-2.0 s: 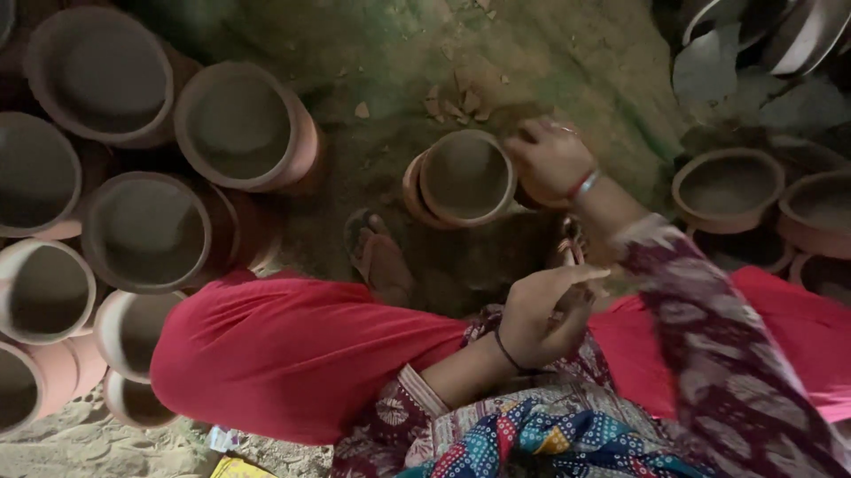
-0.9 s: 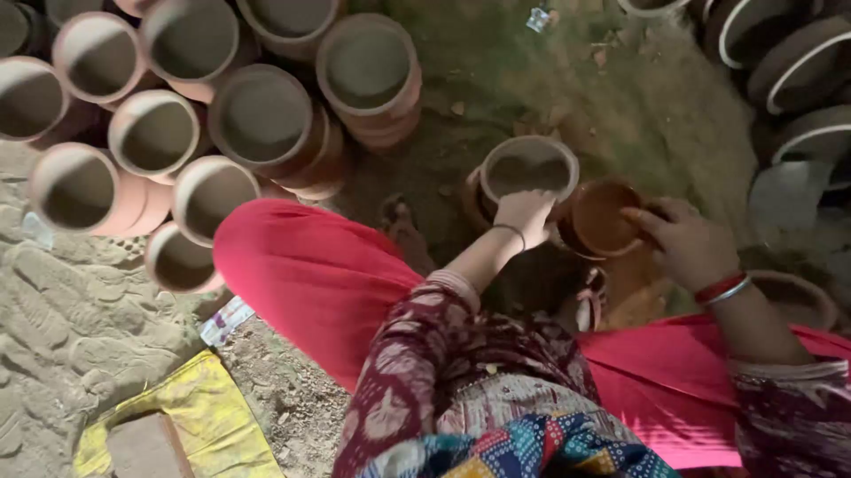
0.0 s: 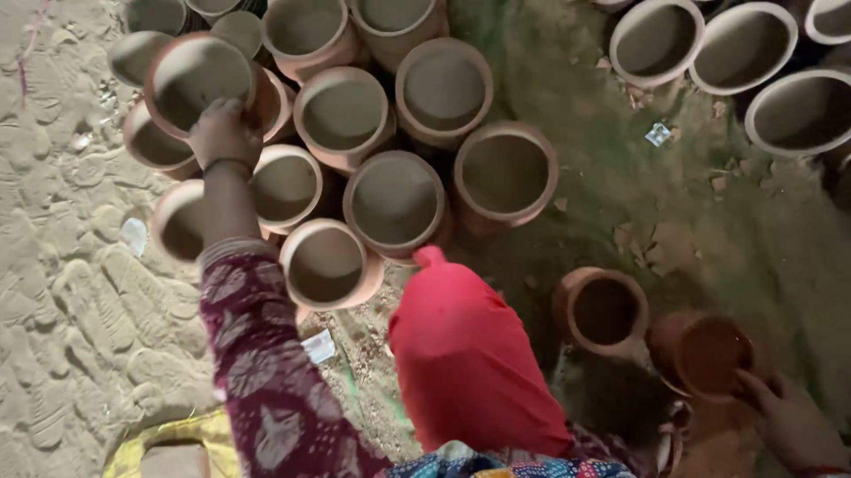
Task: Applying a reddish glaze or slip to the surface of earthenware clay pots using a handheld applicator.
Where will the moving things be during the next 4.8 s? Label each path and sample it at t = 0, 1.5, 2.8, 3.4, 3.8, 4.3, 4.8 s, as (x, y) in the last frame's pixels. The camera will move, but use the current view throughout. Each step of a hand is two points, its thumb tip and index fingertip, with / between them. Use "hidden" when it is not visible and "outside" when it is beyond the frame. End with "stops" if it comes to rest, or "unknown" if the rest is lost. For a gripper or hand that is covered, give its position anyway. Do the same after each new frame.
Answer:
shallow clay pot with reddish coating: (202, 86) hidden hidden hidden hidden (548, 194) (548, 194)
round shallow earthenware pot: hidden outside outside outside outside (748, 240) (729, 285)
slip-soaked applicator cloth: (742, 381) (714, 346) (685, 341) (666, 335) (687, 329) (692, 315) (799, 321)
right hand: (758, 415)/(745, 376) (703, 353)/(711, 338) (678, 354)/(675, 334) (659, 358)/(664, 328) (676, 336)/(677, 325) (689, 308)/(695, 301) (769, 345)/(798, 324)

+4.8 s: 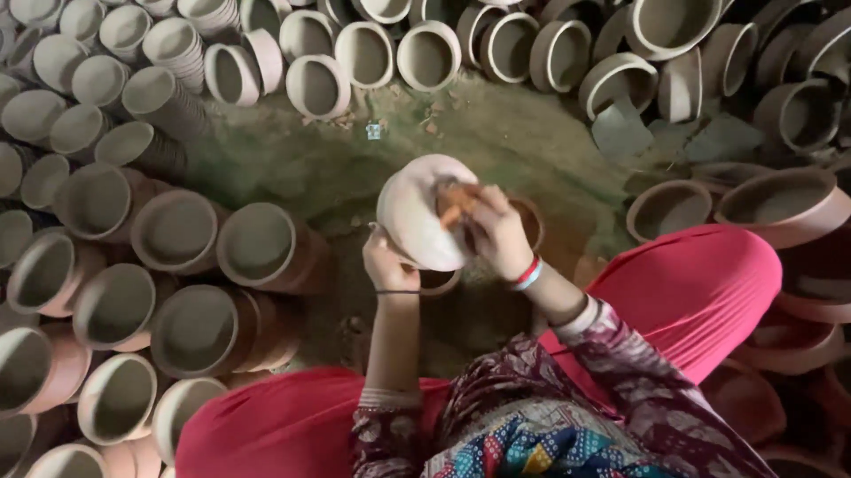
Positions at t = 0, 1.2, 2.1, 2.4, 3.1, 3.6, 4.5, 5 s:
round shallow earthenware pot: (425, 210) (416, 223) (444, 234) (432, 238) (434, 247) (445, 228) (417, 234) (429, 229)
slip-soaked applicator cloth: (453, 202) (447, 262) (498, 241) (443, 257) (452, 253) (482, 196) (443, 215) (446, 194)
left hand: (374, 221)/(392, 208) (366, 240)/(384, 223) (394, 240)/(397, 265) (393, 225)/(421, 245) (394, 221)/(421, 233) (415, 234)/(418, 261) (385, 253)/(425, 239) (411, 241)/(427, 238)
right hand: (463, 228)/(450, 206) (460, 280)/(446, 267) (507, 216)/(492, 199) (458, 266)/(433, 252) (468, 262)/(444, 243) (477, 224)/(485, 210) (451, 242)/(429, 219) (452, 214)/(436, 195)

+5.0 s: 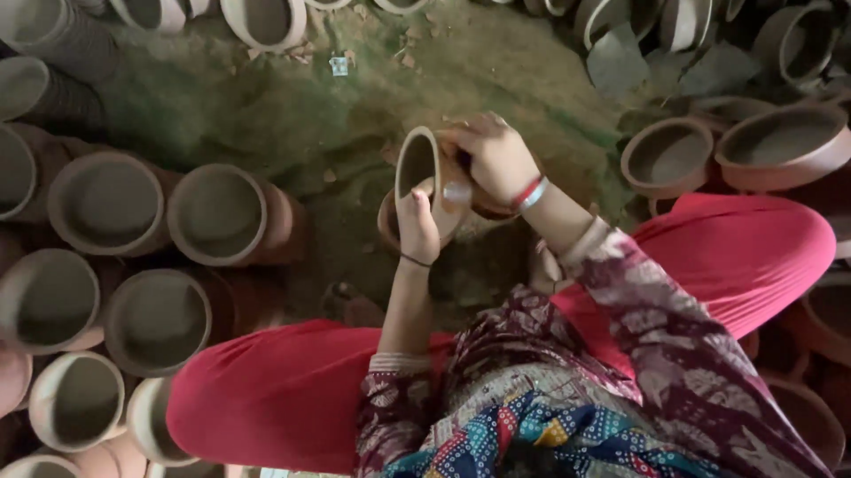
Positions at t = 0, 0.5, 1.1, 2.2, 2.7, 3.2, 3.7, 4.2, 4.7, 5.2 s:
round shallow earthenware pot: (432, 183) (427, 167) (414, 167) (391, 177) (405, 202) (424, 204) (424, 196) stops
slip-soaked applicator cloth: (455, 143) (478, 189) (443, 145) (418, 147) (458, 202) (501, 201) (495, 189) (444, 129) (437, 147) (409, 155)
left hand: (414, 197)/(427, 193) (389, 187)/(444, 157) (452, 199)/(445, 163) (443, 209)/(414, 162) (349, 199)/(371, 164) (398, 177)/(403, 176) (411, 173)/(411, 164) (289, 268)/(285, 244) (291, 277)/(285, 257) (293, 272)/(293, 255)
right hand: (461, 167)/(444, 145) (480, 213)/(465, 185) (457, 174)/(433, 148) (433, 177)/(409, 152) (461, 214)/(451, 182) (507, 184)/(506, 177) (495, 191)/(498, 166) (444, 131)/(442, 114) (433, 151)/(438, 130) (411, 178)/(398, 158)

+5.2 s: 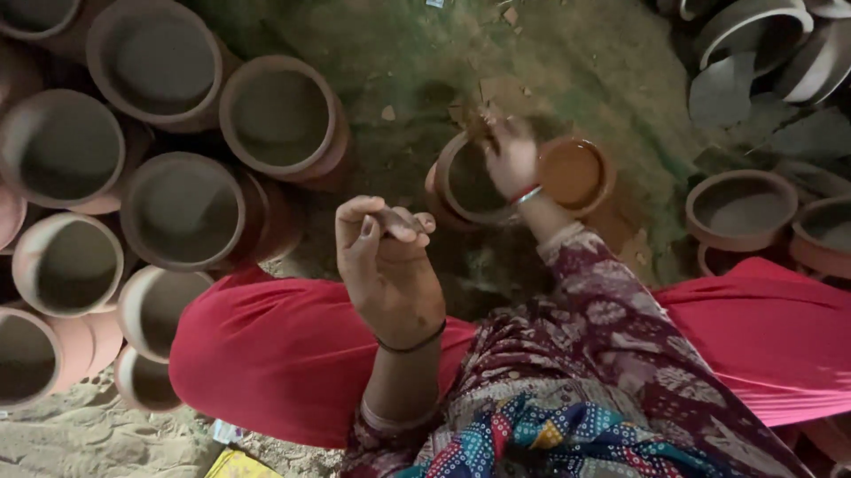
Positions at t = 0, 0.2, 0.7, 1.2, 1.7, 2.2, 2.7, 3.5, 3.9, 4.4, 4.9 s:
round shallow earthenware pot: (479, 178) (479, 178) (479, 178) (479, 178) (479, 178) (479, 178) (479, 178) (495, 175) (175, 204) outside outside
slip-soaked applicator cloth: (483, 126) (458, 164) (509, 126) (524, 207) (449, 175) (677, 122) (787, 78) (590, 165) (577, 170) (600, 154) (621, 169)
left hand: (365, 227)/(372, 209) (365, 225)/(372, 209) (361, 232)/(370, 219) (355, 233)/(364, 220) (534, 259)/(536, 242) (713, 440)/(769, 425) (667, 381)/(725, 364) (513, 204)/(506, 191) (253, 305)/(234, 278) outside (13, 281)/outside
right hand: (475, 151)/(470, 125) (471, 177)/(457, 151) (522, 153)/(499, 135) (535, 210)/(516, 196) (464, 184)/(455, 164) (667, 133)/(664, 134) (795, 76)/(806, 57) (604, 171)/(590, 148) (580, 174)/(574, 156) (611, 170)/(596, 148) (645, 169)/(619, 166)

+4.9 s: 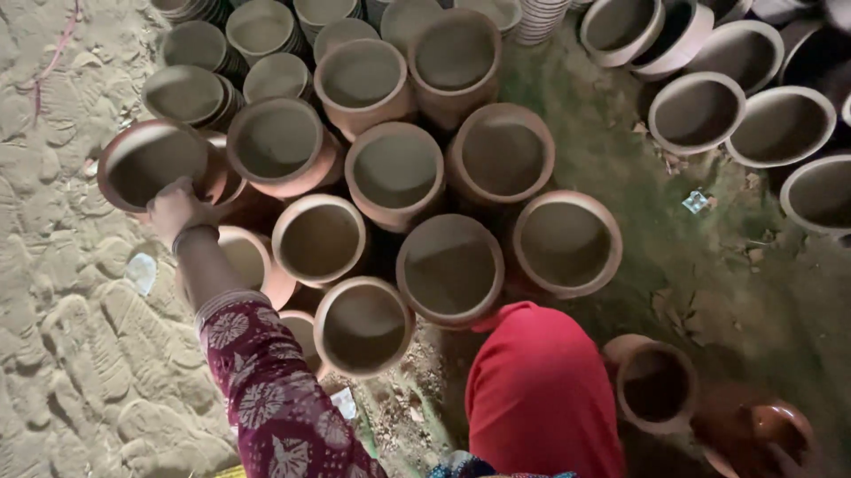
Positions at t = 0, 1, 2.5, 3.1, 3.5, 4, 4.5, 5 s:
round shallow earthenware pot: (160, 167) (193, 184) stops
pale shallow earthenware pot: (697, 113) (697, 113) (697, 113) (697, 113) (697, 113) (722, 125) (661, 123) (677, 207)
slip-soaked applicator cloth: (771, 425) (734, 413) (736, 394) (745, 398) (748, 404) (813, 469) (773, 453) (768, 446)
left hand: (227, 199)/(196, 190) (308, 166)/(299, 141) (576, 342)/(589, 296) (582, 342)/(589, 304) (678, 253)/(685, 220) (705, 176)/(698, 168) (675, 185)/(671, 174) (714, 206)/(703, 201)
right hand: (801, 443)/(771, 421) (740, 427)/(734, 403) (722, 391)/(730, 390) (751, 403)/(747, 391) (741, 430)/(768, 397) outside/(818, 458) (755, 473)/(757, 443) (762, 462)/(764, 432)

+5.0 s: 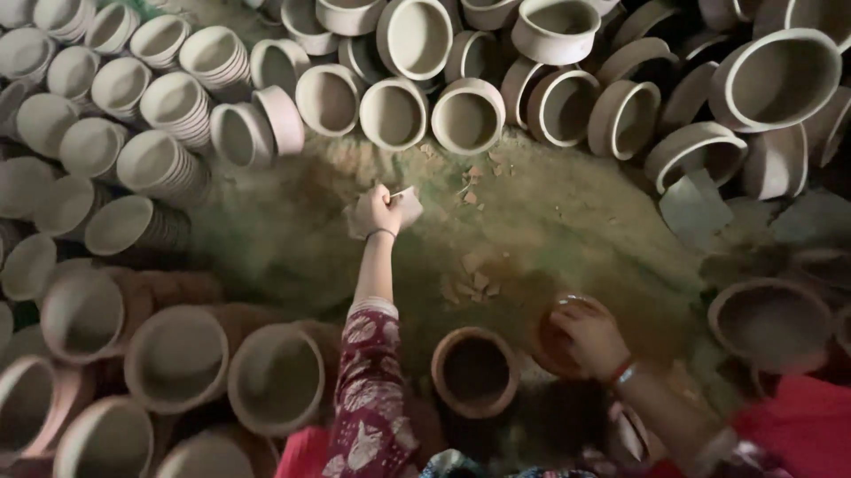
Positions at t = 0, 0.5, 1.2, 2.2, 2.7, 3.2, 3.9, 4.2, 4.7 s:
pale shallow earthenware pot: (386, 212) (409, 251) (430, 305) (449, 327) (480, 344) (487, 352) (510, 350) (470, 339) (486, 341)
slip-soaked applicator cloth: (564, 323) (538, 324) (481, 392) (501, 431) (536, 342) (546, 381) (580, 361) (518, 408) (557, 339)
left hand: (397, 195)/(385, 200) (344, 357)/(359, 336) (348, 390)/(380, 352) (377, 391)/(412, 364) (442, 398)/(464, 382) (456, 417)/(461, 418) (500, 412)/(492, 420) (462, 355)/(480, 368) (462, 379)/(468, 379)
right hand: (571, 337)/(553, 316) (548, 330)/(538, 315) (512, 399)/(485, 388) (520, 434)/(499, 431) (542, 356)/(532, 338) (536, 365)/(523, 343) (565, 352)/(552, 326) (537, 418)/(514, 402) (552, 359)/(546, 329)

